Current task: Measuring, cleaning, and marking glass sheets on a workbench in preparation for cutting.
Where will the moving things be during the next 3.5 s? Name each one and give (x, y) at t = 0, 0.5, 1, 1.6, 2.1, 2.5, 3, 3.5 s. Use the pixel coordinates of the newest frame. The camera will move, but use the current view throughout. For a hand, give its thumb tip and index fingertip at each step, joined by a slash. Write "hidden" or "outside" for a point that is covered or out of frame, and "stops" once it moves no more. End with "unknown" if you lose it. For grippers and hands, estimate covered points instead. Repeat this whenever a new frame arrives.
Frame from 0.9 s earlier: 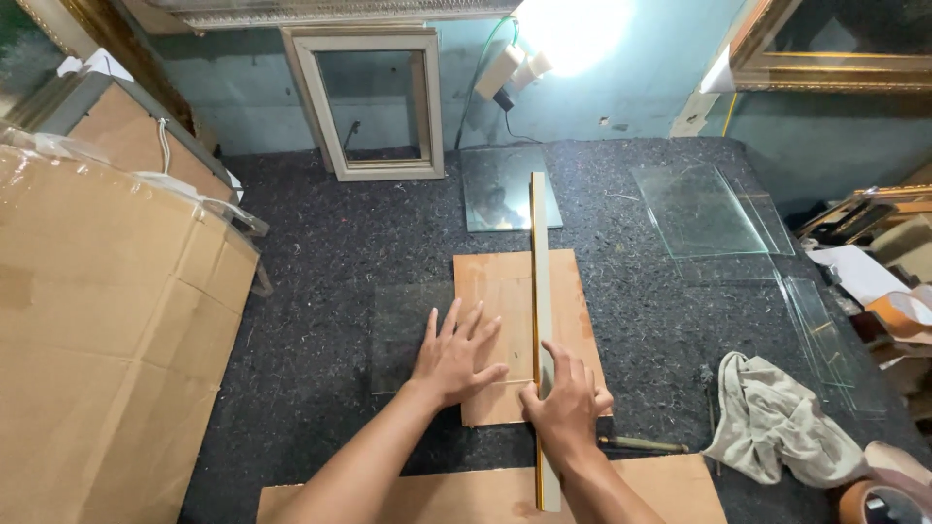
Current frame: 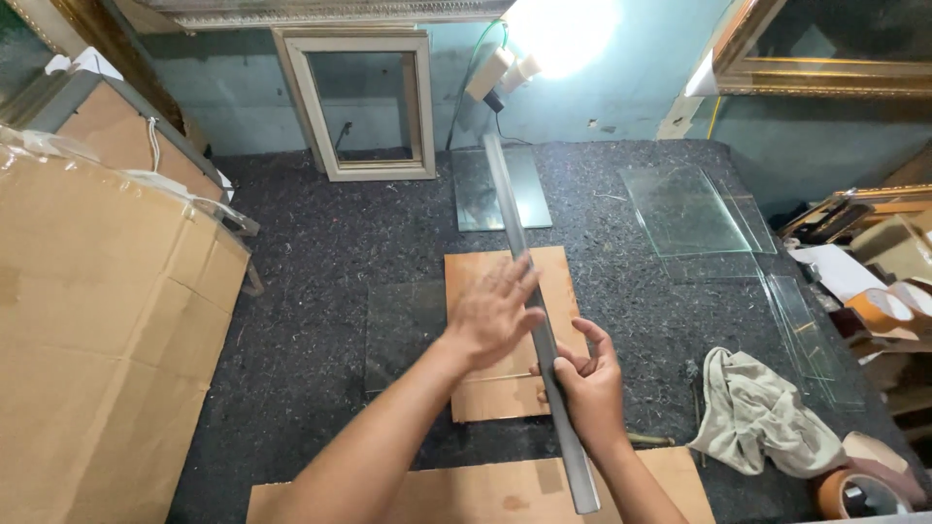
long straightedge strip with gold edge: (536, 309) (542, 290) (561, 289) (503, 314) stops
left hand: (543, 314)/(539, 268) (505, 337)/(486, 296) (513, 343)/(533, 301) (481, 318)/(480, 283) (503, 335)/(493, 288) stops
right hand: (556, 360)/(573, 327) (544, 372)/(555, 320) (558, 364)/(571, 319) (496, 383)/(508, 343) (495, 395)/(503, 357) (493, 406)/(512, 363) (494, 414)/(516, 381) (499, 405)/(520, 380)

